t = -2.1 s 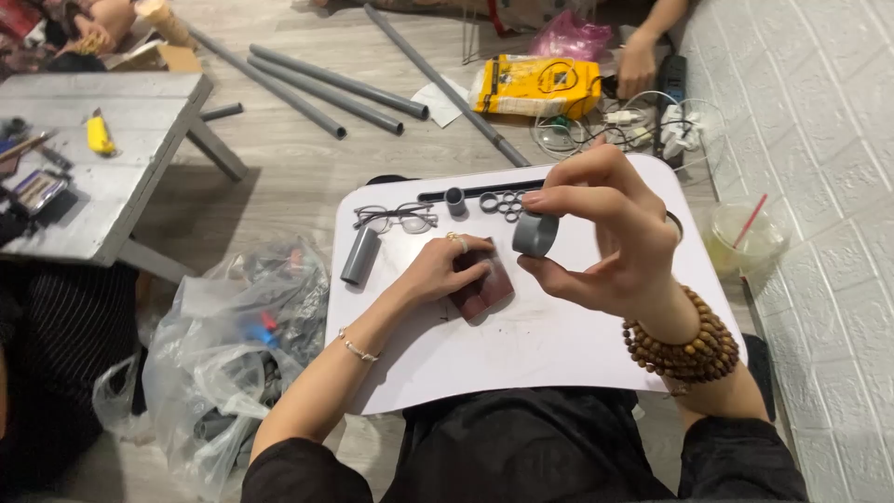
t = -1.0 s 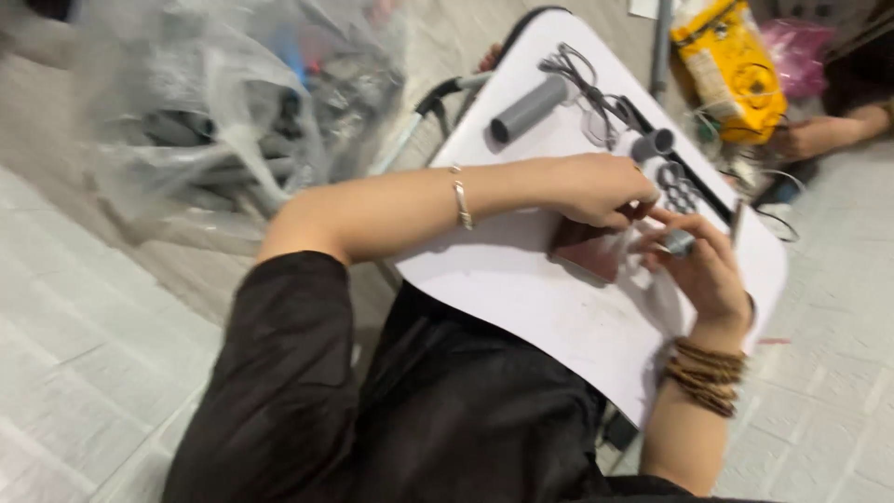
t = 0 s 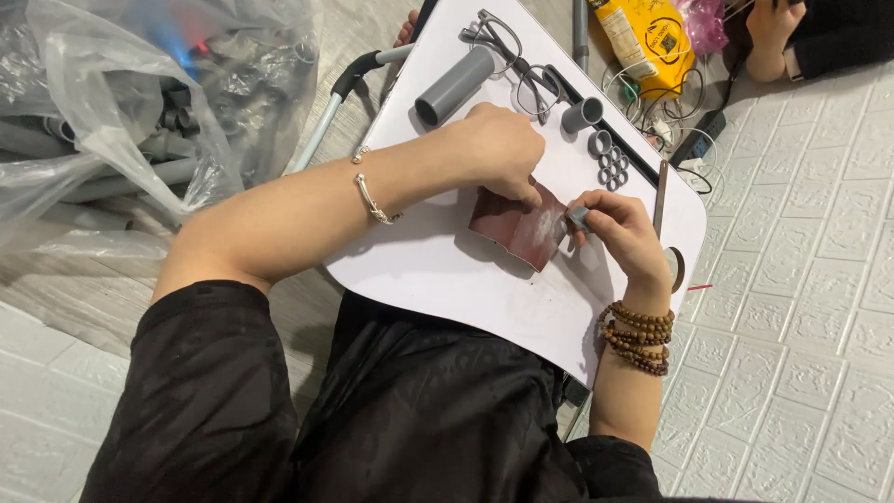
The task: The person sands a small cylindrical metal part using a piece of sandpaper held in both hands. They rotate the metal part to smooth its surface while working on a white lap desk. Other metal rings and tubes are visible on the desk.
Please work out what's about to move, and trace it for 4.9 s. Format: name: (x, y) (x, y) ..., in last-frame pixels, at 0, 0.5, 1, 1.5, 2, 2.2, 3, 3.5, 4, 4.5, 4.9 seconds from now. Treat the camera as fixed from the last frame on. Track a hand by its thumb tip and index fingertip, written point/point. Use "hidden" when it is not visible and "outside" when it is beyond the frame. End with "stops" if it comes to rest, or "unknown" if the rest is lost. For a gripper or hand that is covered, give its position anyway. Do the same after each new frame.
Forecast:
short gray pipe ring: (578, 217) (572, 210) (575, 209) (579, 214) (666, 314) (670, 317) (535, 260) (491, 299) (493, 289) stops
reddish-brown sandpaper piece: (518, 224) (519, 218) (524, 216) (533, 231) (617, 327) (624, 333) (511, 266) (466, 301) (471, 293) (475, 290) (476, 287)
left hand: (532, 201)/(506, 171) (516, 197)/(493, 157) (509, 187)/(489, 153) (548, 179)/(542, 176) (584, 305)/(593, 296) (598, 312)/(607, 300) (504, 280)/(491, 233) (472, 314)/(452, 279) (487, 318)/(453, 279) (492, 316)/(454, 277) (494, 314)/(457, 274)
right hand: (587, 212)/(572, 214) (574, 215)/(570, 212) (569, 213)/(576, 207) (563, 216)/(578, 210) (672, 314)/(663, 308) (677, 326)/(673, 314) (559, 273)/(532, 246) (499, 311)/(487, 297) (489, 308)/(491, 287) (494, 299)/(492, 280) (492, 300)/(490, 279)

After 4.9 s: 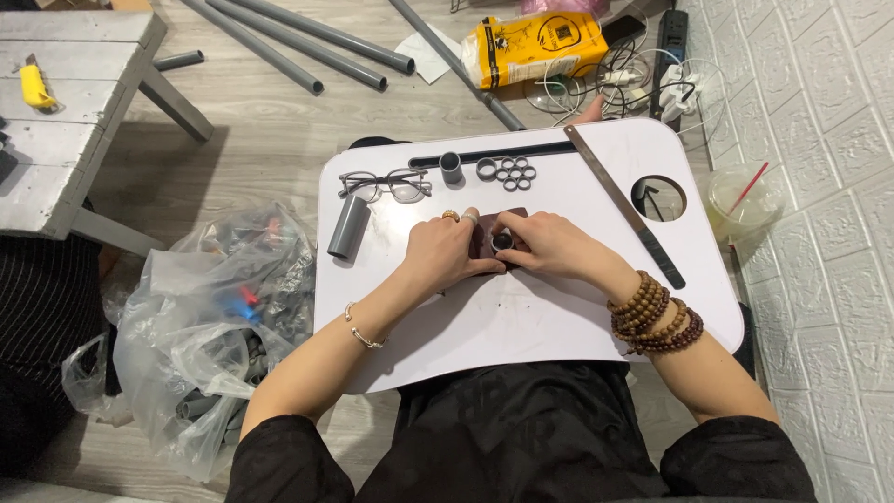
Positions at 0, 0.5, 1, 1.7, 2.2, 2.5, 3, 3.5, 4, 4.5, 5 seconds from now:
short gray pipe ring: (501, 240) (499, 228) (498, 221) (494, 233) (493, 221) (495, 244) (492, 238) (491, 224) (492, 245) (492, 227) (491, 234)
left hand: (503, 269)/(465, 230) (505, 268)/(467, 233) (504, 267)/(467, 231) (504, 271)/(469, 230) (504, 270)/(469, 227) (502, 272)/(469, 226) (499, 270)/(469, 228) (502, 272)/(467, 228) (499, 271)/(466, 228) (503, 272)/(467, 228) (487, 253)/(481, 225)
right hand: (502, 255)/(500, 234) (498, 244)/(502, 226) (493, 234)/(501, 217) (491, 249)/(499, 231) (493, 232)/(499, 214) (493, 256)/(499, 239) (493, 250)/(499, 233) (491, 234)/(499, 220) (491, 258)/(498, 240) (491, 242)/(498, 220) (504, 251)/(489, 215)

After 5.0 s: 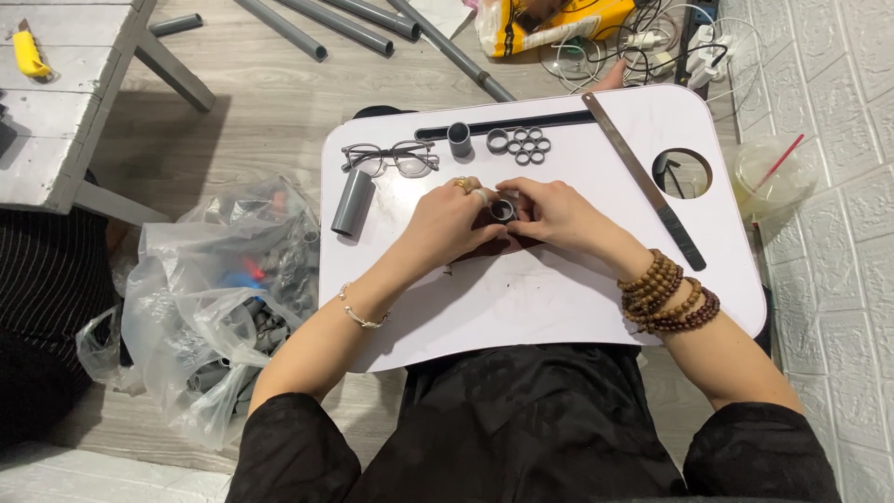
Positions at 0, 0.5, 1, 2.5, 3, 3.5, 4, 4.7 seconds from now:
reddish-brown sandpaper piece: (492, 232) (503, 226) (505, 221) stops

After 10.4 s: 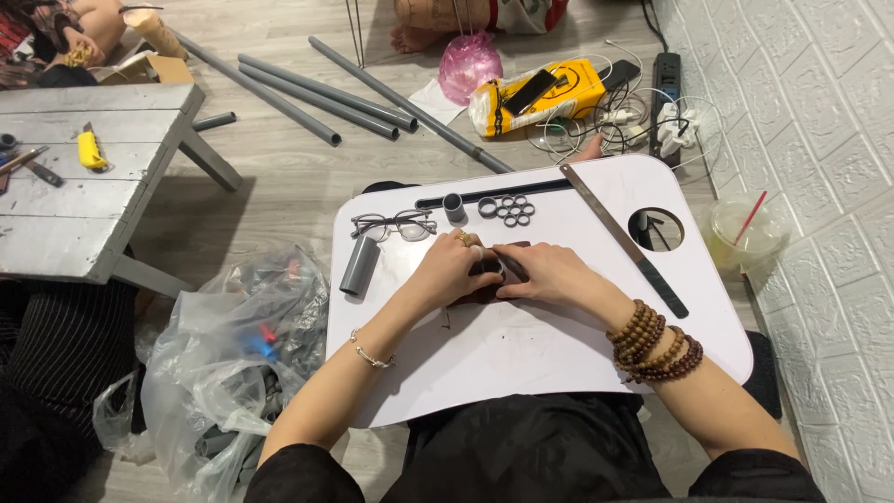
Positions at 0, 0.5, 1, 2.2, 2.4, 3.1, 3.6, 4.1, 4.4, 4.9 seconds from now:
left hand: (499, 278)/(493, 257) (498, 277)/(492, 255) (497, 285)/(492, 262) (496, 269)/(485, 252) (499, 280)/(489, 261) (488, 263)/(478, 248) (496, 278)/(488, 262) (493, 268)/(481, 251) (496, 268)/(484, 253) (499, 275)/(484, 258)

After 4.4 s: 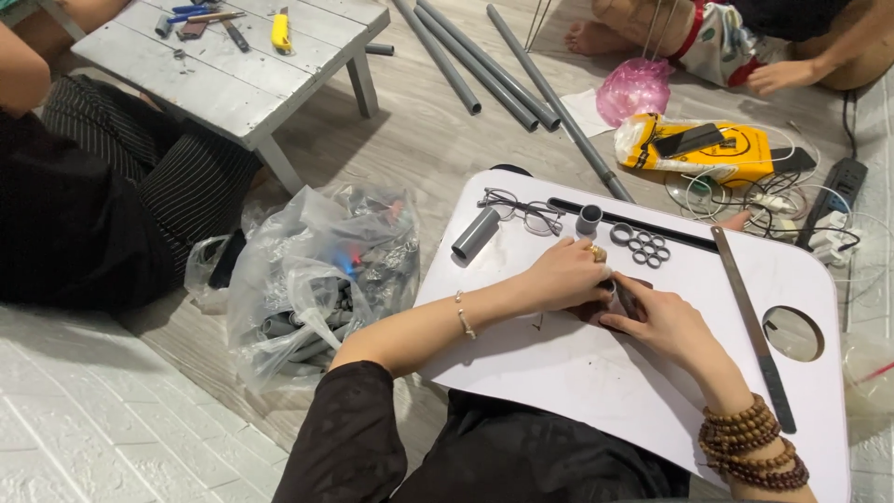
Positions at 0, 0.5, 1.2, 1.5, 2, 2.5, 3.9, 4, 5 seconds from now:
left hand: (606, 299)/(598, 279) (606, 307)/(596, 283) (603, 310)/(601, 288) (606, 313)/(604, 291) (601, 294)/(601, 273) (601, 300)/(604, 278) (598, 294)/(600, 274) (603, 306)/(606, 284) (605, 314)/(613, 293)

